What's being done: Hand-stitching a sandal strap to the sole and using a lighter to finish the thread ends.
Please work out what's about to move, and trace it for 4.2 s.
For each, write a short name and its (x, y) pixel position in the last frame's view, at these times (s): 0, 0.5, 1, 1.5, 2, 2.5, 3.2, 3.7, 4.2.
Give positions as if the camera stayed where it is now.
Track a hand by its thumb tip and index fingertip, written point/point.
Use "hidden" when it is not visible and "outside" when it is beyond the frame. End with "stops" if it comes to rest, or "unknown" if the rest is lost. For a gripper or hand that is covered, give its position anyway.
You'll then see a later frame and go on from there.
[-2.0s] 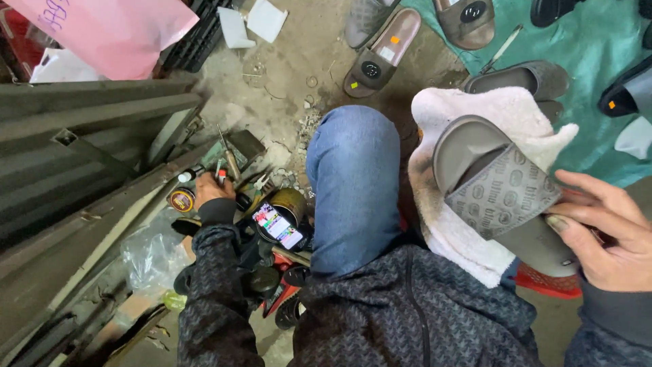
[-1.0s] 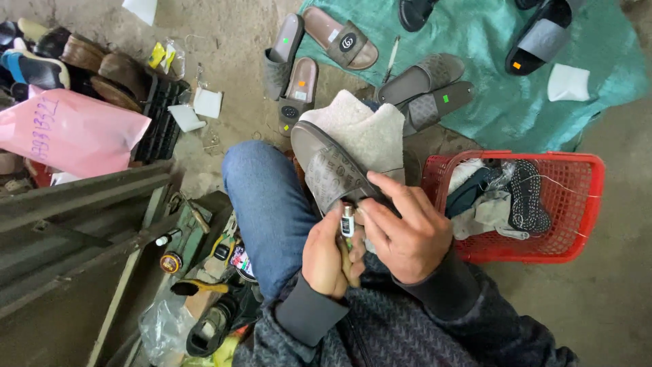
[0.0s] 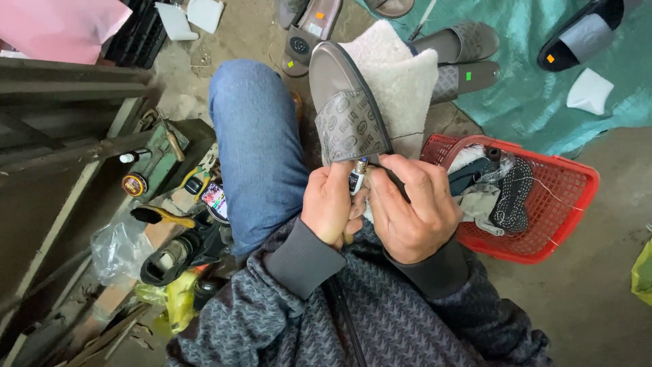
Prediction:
gray slide sandal with patterned strap: (350, 120) (352, 122) (361, 132) (357, 164) (320, 156) (264, 133) (270, 131) (284, 135) (428, 89)
small lighter with red button: (357, 178) (360, 180) (311, 181) (303, 141) (254, 139) (203, 142) (187, 148) (202, 149) (310, 169)
left hand: (351, 151)/(361, 183) (354, 161)/(364, 184) (353, 185)/(317, 168) (329, 148)/(317, 110) (299, 145)/(263, 98) (247, 132)/(205, 101) (236, 136)/(190, 105) (250, 145)/(207, 110) (351, 170)/(345, 134)
right hand: (373, 166)/(372, 170) (376, 166)/(372, 170) (429, 149)/(419, 151) (432, 147)/(439, 123) (378, 187)/(370, 188) (310, 233)/(318, 139) (352, 248)/(340, 160) (358, 225)/(338, 174) (374, 192)/(421, 184)

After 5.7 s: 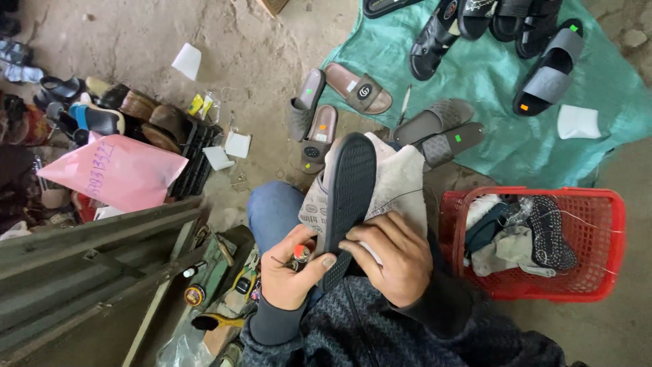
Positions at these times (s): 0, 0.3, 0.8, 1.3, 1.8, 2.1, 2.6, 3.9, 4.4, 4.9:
gray slide sandal with patterned strap: (341, 206) (353, 204) (366, 213) (333, 203) (326, 203) (329, 198) (372, 204) (346, 204) stops
small lighter with red button: (301, 256) (313, 260) (320, 266) (303, 252) (297, 260) (310, 267) (318, 236) (335, 235) (355, 239) (355, 237)
left hand: (330, 259)/(320, 233) (342, 263)/(332, 238) (350, 269)/(342, 244) (328, 254)/(315, 233) (325, 255)/(309, 236) (325, 262)/(311, 241) (323, 235)/(327, 208) (325, 224)/(349, 235) (350, 226)/(345, 255) (347, 226)/(370, 236)
right hand: (340, 241)/(352, 236) (367, 234)/(374, 218) (377, 222)/(378, 221) (362, 243)/(368, 200) (367, 239)/(362, 210) (349, 253)/(340, 235) (389, 229)/(379, 225) (357, 242)/(353, 242) (375, 243)/(375, 251) (374, 245)/(378, 254)

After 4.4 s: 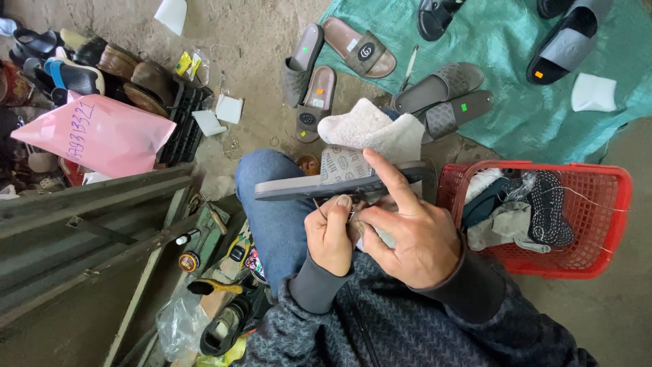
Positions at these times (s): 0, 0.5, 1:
left hand: (343, 200)/(337, 231) (340, 200)/(364, 211) (329, 206)/(339, 225)
right hand: (369, 220)/(368, 228) (367, 222)/(372, 232) (378, 215)/(383, 220)

